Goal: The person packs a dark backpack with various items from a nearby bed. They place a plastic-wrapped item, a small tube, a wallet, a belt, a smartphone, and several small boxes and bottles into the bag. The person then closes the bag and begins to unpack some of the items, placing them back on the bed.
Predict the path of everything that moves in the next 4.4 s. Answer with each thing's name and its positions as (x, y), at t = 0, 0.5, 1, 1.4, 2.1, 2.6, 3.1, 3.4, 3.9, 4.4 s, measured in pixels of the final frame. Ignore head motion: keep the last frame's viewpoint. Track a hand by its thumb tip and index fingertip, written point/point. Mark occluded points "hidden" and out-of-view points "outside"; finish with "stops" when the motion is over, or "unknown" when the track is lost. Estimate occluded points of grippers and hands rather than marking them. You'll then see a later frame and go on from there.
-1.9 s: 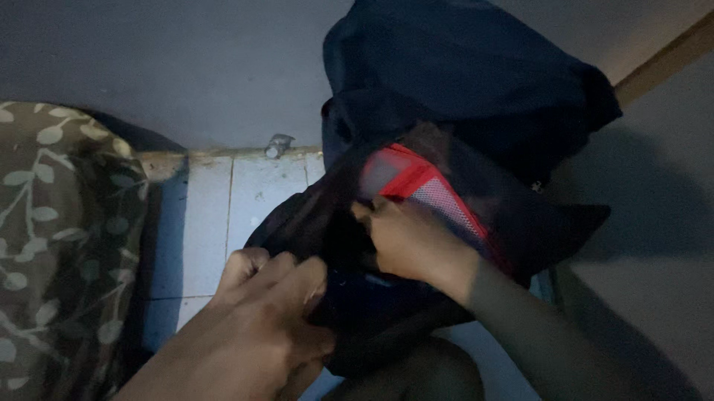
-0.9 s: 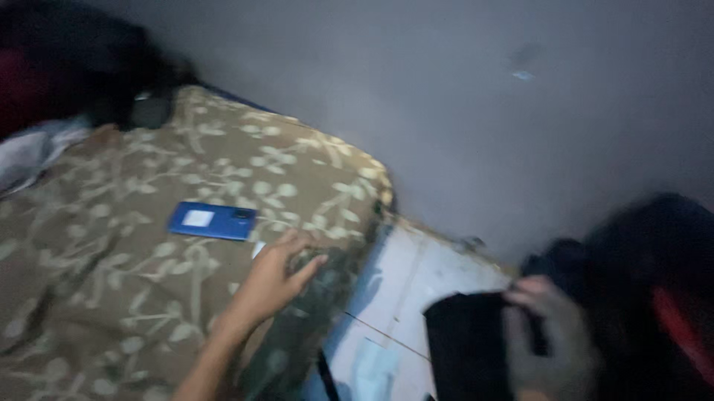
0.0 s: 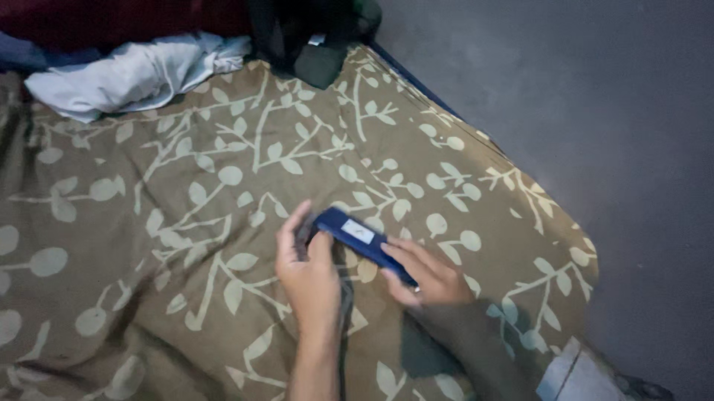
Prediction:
blue smartphone: (366, 245) (400, 269) (409, 236) (457, 279) outside outside outside outside hidden hidden
small white paper scrap: (448, 316) (448, 316) (426, 280) (409, 253) (445, 260) hidden hidden hidden hidden hidden
left hand: (325, 230)/(310, 204) (384, 242)/(386, 231) (415, 272)/(387, 213) (433, 267)/(440, 244) (477, 289)/(466, 259) outside outside outside outside outside
right hand: (390, 275)/(394, 242) (450, 254)/(424, 249) (481, 255)/(439, 231) (508, 278)/(454, 258) outside unknown

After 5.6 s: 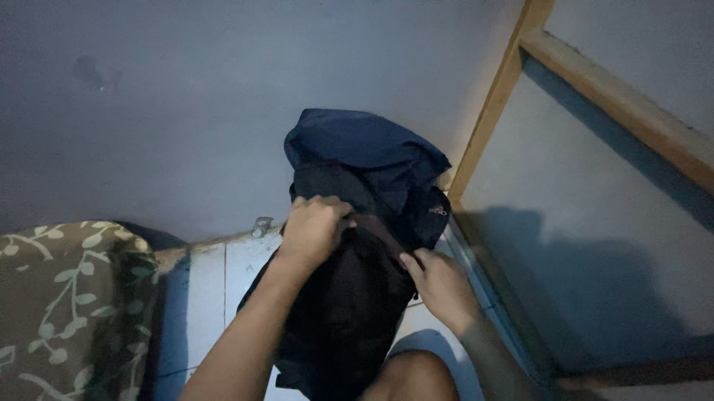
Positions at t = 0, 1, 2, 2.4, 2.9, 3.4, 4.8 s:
black backpack with red mesh lining: (340, 284) (316, 277) (309, 277) (311, 280) (341, 280) (334, 271) (347, 269)
left hand: (346, 221)/(346, 214) (387, 260)/(386, 243) (363, 251)/(366, 245) (374, 248)/(374, 245) (306, 191)/(308, 191) (299, 179)/(303, 180) (344, 160)/(346, 169)
right hand: (403, 258)/(415, 261) (405, 243)/(398, 238) (419, 263)/(419, 250) (389, 264)/(393, 246) (407, 282)/(415, 260) (338, 225)/(347, 221) (323, 216)/(325, 207)

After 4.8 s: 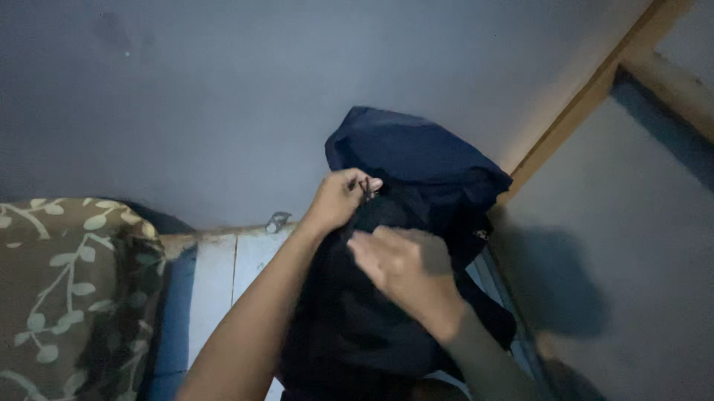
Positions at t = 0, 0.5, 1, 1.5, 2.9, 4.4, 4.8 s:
black backpack with red mesh lining: (374, 312) (378, 315) (291, 296) (227, 223) (207, 226) stops
navy blue backpack: (424, 167) (424, 167) (424, 167) (424, 167) (408, 226) outside outside
left hand: (372, 181)/(374, 190) (373, 244)/(362, 235) (213, 239)/(224, 238) (122, 189)/(137, 191) (326, 189)/(323, 186) (129, 323)/(114, 296) (240, 338)/(255, 313)
right hand: (355, 253)/(358, 242) (461, 309)/(496, 286) (375, 277)/(389, 260) (282, 181)/(291, 175) (464, 216)/(472, 207) (386, 315)/(398, 257) (377, 305)/(382, 256)

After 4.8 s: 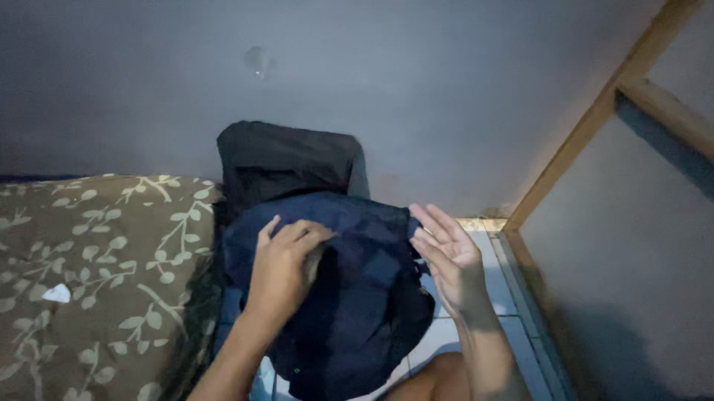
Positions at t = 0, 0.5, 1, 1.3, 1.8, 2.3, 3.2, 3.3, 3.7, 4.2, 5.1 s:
navy blue backpack: (335, 290) (336, 291) (353, 290) (361, 284) (375, 278) (379, 275) (366, 259) (385, 264) (383, 261) (381, 255) (360, 264)
left hand: (320, 250)/(332, 233) (302, 262)/(315, 251) (237, 240)/(253, 234) (275, 275)/(285, 262) (284, 273)/(284, 270) (290, 306)/(294, 295) (427, 249)/(431, 232) (406, 239)/(414, 218) (378, 230)/(388, 210) (385, 204)/(385, 198) (440, 264)/(427, 251)
right hand: (420, 244)/(426, 209) (419, 232)/(423, 210) (428, 234)/(434, 223) (446, 220)/(455, 221) (470, 209)/(472, 206) (467, 211)/(466, 209) (408, 287)/(404, 276) (417, 284)/(412, 273) (441, 280)/(437, 269) (419, 286)/(415, 277) (440, 250)/(443, 241)

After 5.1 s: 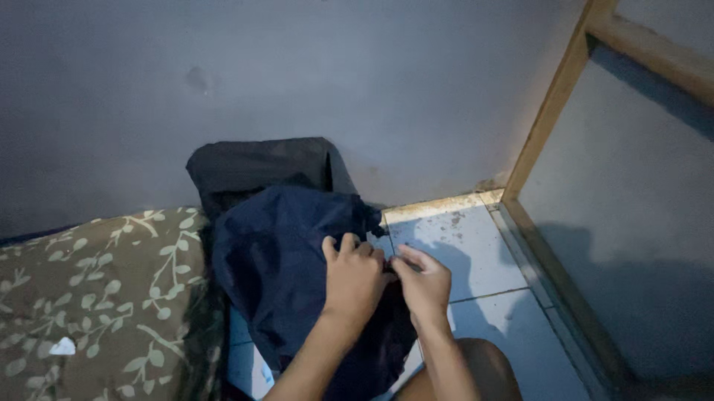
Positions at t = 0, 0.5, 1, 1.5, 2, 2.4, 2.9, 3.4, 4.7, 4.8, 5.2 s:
navy blue backpack: (307, 284) (314, 287) (310, 316) (254, 359) (229, 332) (231, 318) (245, 317) (248, 317) (229, 323) stops
white and green cable box: hidden hidden hidden hidden hidden hidden hidden hidden (255, 312) (257, 316) (224, 294)
left hand: (389, 275)/(375, 262) (391, 274)/(391, 273) (358, 226)/(359, 217) (319, 231)/(318, 224) (212, 230)/(211, 227) (222, 237)/(222, 233) (225, 284)/(232, 282) (255, 298)/(263, 295) (304, 322)/(301, 307) (303, 323)/(292, 302) (276, 309)/(234, 276)
right hand: (394, 258)/(399, 247) (394, 284)/(399, 270) (402, 299)/(411, 291) (334, 251)/(337, 240) (364, 266)/(370, 254) (241, 266)/(252, 244) (293, 274)/(301, 263) (363, 297)/(363, 287) (314, 314)/(300, 284) (320, 314)/(307, 294) (328, 268)/(330, 244)

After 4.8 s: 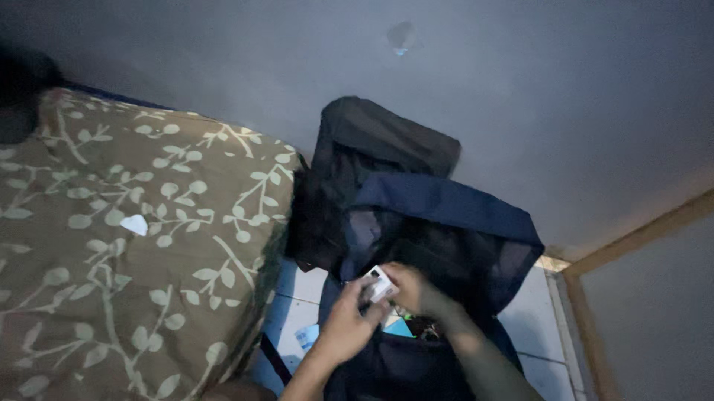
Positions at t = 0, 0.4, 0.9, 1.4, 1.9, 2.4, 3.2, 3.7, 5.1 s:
white and green cable box: (377, 286) (419, 260) (365, 203) (232, 176) (227, 144) (218, 137) (233, 142) stops
small light blue box: (397, 327) (397, 327) (397, 327) (397, 327) (397, 327) (397, 327) (397, 327) (397, 327) (381, 287)
left hand: (383, 305)/(373, 280) (396, 287)/(368, 238) (359, 246)/(344, 223) (260, 212)/(232, 202) (252, 175)/(236, 167) (247, 174)/(237, 164) (277, 188)/(267, 180) (377, 299)/(382, 287) (366, 270)/(372, 257)
right hand: (384, 299)/(376, 275) (442, 263)/(444, 238) (394, 247)/(391, 226) (286, 215)/(287, 206) (279, 163)/(284, 167) (258, 168)/(278, 162) (261, 242)/(263, 213) (413, 273)/(410, 258) (410, 264)/(398, 254)

